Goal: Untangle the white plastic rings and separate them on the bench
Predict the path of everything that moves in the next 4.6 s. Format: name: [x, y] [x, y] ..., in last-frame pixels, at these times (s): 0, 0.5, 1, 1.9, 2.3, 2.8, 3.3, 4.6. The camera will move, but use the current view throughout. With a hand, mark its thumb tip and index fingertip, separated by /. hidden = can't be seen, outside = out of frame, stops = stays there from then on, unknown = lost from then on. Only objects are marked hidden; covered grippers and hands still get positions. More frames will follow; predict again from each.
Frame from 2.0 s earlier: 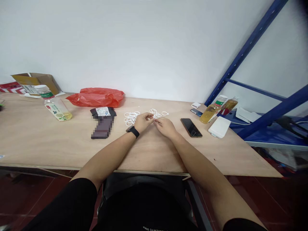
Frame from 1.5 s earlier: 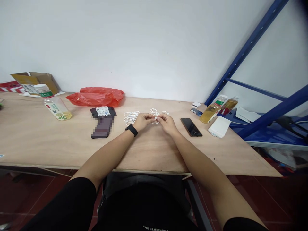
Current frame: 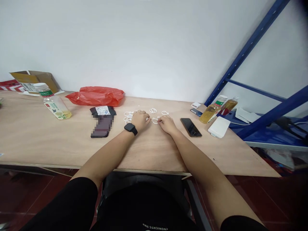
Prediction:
white plastic ring: [158, 119] [153, 118] [155, 117] [155, 120] [145, 120] hidden hidden hidden
left hand: [151, 119]/[149, 119] [154, 115]/[154, 114] [156, 117]/[155, 115] [155, 121]/[153, 122] [145, 115]/[146, 115] [150, 115]/[153, 114] [156, 119]/[156, 118] [158, 122]/[157, 114]
right hand: [159, 122]/[157, 122] [155, 120]/[153, 122] [157, 116]/[156, 117] [154, 120]/[153, 122] [153, 125]/[152, 122] [156, 118]/[157, 120] stops

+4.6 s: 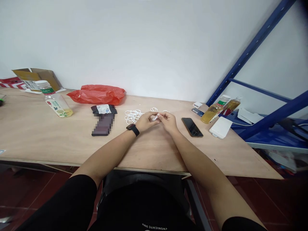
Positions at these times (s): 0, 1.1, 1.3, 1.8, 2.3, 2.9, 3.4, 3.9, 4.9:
white plastic ring: [155, 118] [152, 124] [153, 124] [151, 128] stops
white plastic ring: [166, 112] [162, 112] [162, 114] [155, 119] [156, 120] [155, 119] [155, 121] hidden hidden
white plastic ring: [155, 110] [155, 110] [155, 110] [155, 110] [155, 110] [155, 110] [155, 110] [155, 110] [160, 119]
left hand: [159, 121]/[158, 113] [158, 129]/[155, 123] [158, 128]/[154, 123] [156, 124]/[156, 117] [155, 119]/[157, 116] [158, 118]/[156, 118] [157, 119]/[156, 119] [156, 126]/[156, 127] [159, 121]/[161, 118]
right hand: [158, 115]/[157, 116] [161, 117]/[163, 110] [162, 116]/[161, 115] [157, 122]/[155, 123] [157, 119]/[158, 117] [157, 119]/[157, 118] [156, 119]/[156, 119] [158, 114]/[156, 110] [162, 121]/[158, 118]

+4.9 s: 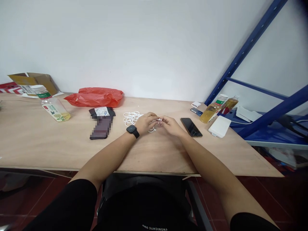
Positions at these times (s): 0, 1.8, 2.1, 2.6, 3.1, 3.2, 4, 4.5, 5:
white plastic ring: [158, 121] [154, 128] [154, 128] [154, 128] [154, 128] [154, 128] hidden hidden hidden
left hand: [157, 122]/[160, 119] [156, 126]/[156, 126] [157, 124]/[156, 122] [157, 120]/[157, 119] [158, 120]/[156, 117] [158, 119]/[156, 117] [157, 124]/[157, 122] [156, 124]/[157, 123] [158, 122]/[159, 121]
right hand: [160, 122]/[156, 119] [163, 122]/[165, 120] [166, 123]/[165, 124] [162, 119]/[159, 119] [158, 120]/[157, 118] [158, 119]/[157, 118] [157, 123]/[157, 120] [158, 123]/[157, 122] [161, 121]/[160, 119]

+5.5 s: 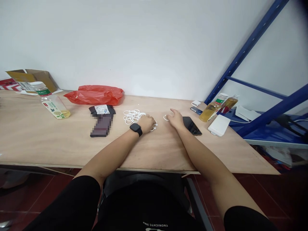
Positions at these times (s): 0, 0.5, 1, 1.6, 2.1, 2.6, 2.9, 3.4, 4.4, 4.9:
white plastic ring: [151, 130] [151, 130] [151, 130] [151, 130] hidden hidden hidden [148, 127] [157, 123] [157, 122]
white plastic ring: hidden hidden hidden hidden [153, 127] [156, 123] [159, 122] [167, 118] hidden hidden
white plastic ring: [155, 126] [156, 120] [158, 123] [160, 121] [166, 118] hidden hidden hidden hidden hidden
left hand: [153, 124]/[155, 125] [156, 117]/[158, 117] [159, 121]/[161, 120] [160, 118]/[161, 118] [152, 124]/[153, 125] [157, 120]/[156, 122] [159, 120]/[157, 122] [148, 125]/[150, 126] [158, 121]/[157, 122] [158, 120]/[157, 121]
right hand: [167, 116]/[168, 111] [159, 119]/[157, 120] [160, 120]/[160, 121] [162, 118]/[161, 120] [166, 117]/[165, 114] [159, 119]/[158, 122] [161, 118]/[160, 120] [170, 115]/[168, 111] [157, 120]/[158, 120] [156, 119]/[158, 120]

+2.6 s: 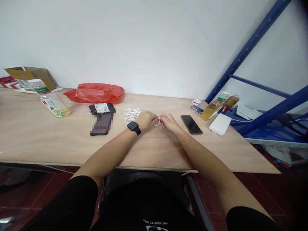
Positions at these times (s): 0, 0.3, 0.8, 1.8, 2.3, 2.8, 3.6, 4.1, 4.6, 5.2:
white plastic ring: hidden hidden [148, 126] [158, 121] [157, 120] [159, 120] hidden hidden hidden hidden
white plastic ring: [157, 121] [159, 121] [167, 116] hidden hidden hidden hidden hidden hidden hidden
white plastic ring: hidden hidden hidden hidden hidden hidden [153, 117] [155, 121] [158, 119] [160, 119]
left hand: [158, 119]/[157, 121] [159, 118]/[157, 120] [148, 124]/[150, 124] [159, 119]/[157, 120] [159, 119]/[158, 119] [158, 118]/[157, 119] [151, 120]/[151, 120] [155, 123]/[155, 122] [157, 118]/[158, 120] [159, 118]/[160, 121]
right hand: [160, 118]/[159, 120] [161, 117]/[160, 119] [171, 114]/[169, 110] [157, 119]/[158, 119] [157, 118]/[158, 118] [161, 117]/[160, 116] [160, 119]/[155, 115] [157, 124]/[156, 121] [159, 119]/[160, 116] [162, 118]/[161, 116]

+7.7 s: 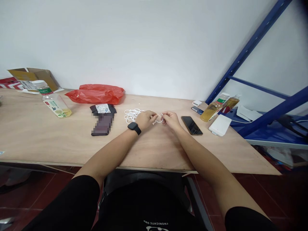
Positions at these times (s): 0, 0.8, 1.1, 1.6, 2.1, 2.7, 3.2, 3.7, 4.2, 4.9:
white plastic ring: hidden [156, 119] [157, 120] [159, 120] [160, 120] [165, 124] hidden hidden hidden hidden
white plastic ring: hidden hidden hidden hidden hidden [147, 117] [149, 115] [158, 117] [157, 121] [159, 122]
left hand: [156, 116]/[156, 117] [155, 116]/[155, 119] [157, 117]/[156, 121] [158, 120]/[157, 123] [159, 119]/[157, 123] [147, 121]/[147, 119] [148, 116]/[148, 118] [157, 119]/[157, 120] [157, 118]/[156, 120] [159, 120]/[158, 121]
right hand: [163, 116]/[161, 116] [159, 119]/[156, 118] [159, 118]/[158, 118] [160, 120]/[160, 120] [161, 119]/[160, 119] [170, 116]/[169, 114] [158, 120]/[156, 117] [159, 117]/[158, 117] [158, 118]/[158, 118] [161, 119]/[159, 119]

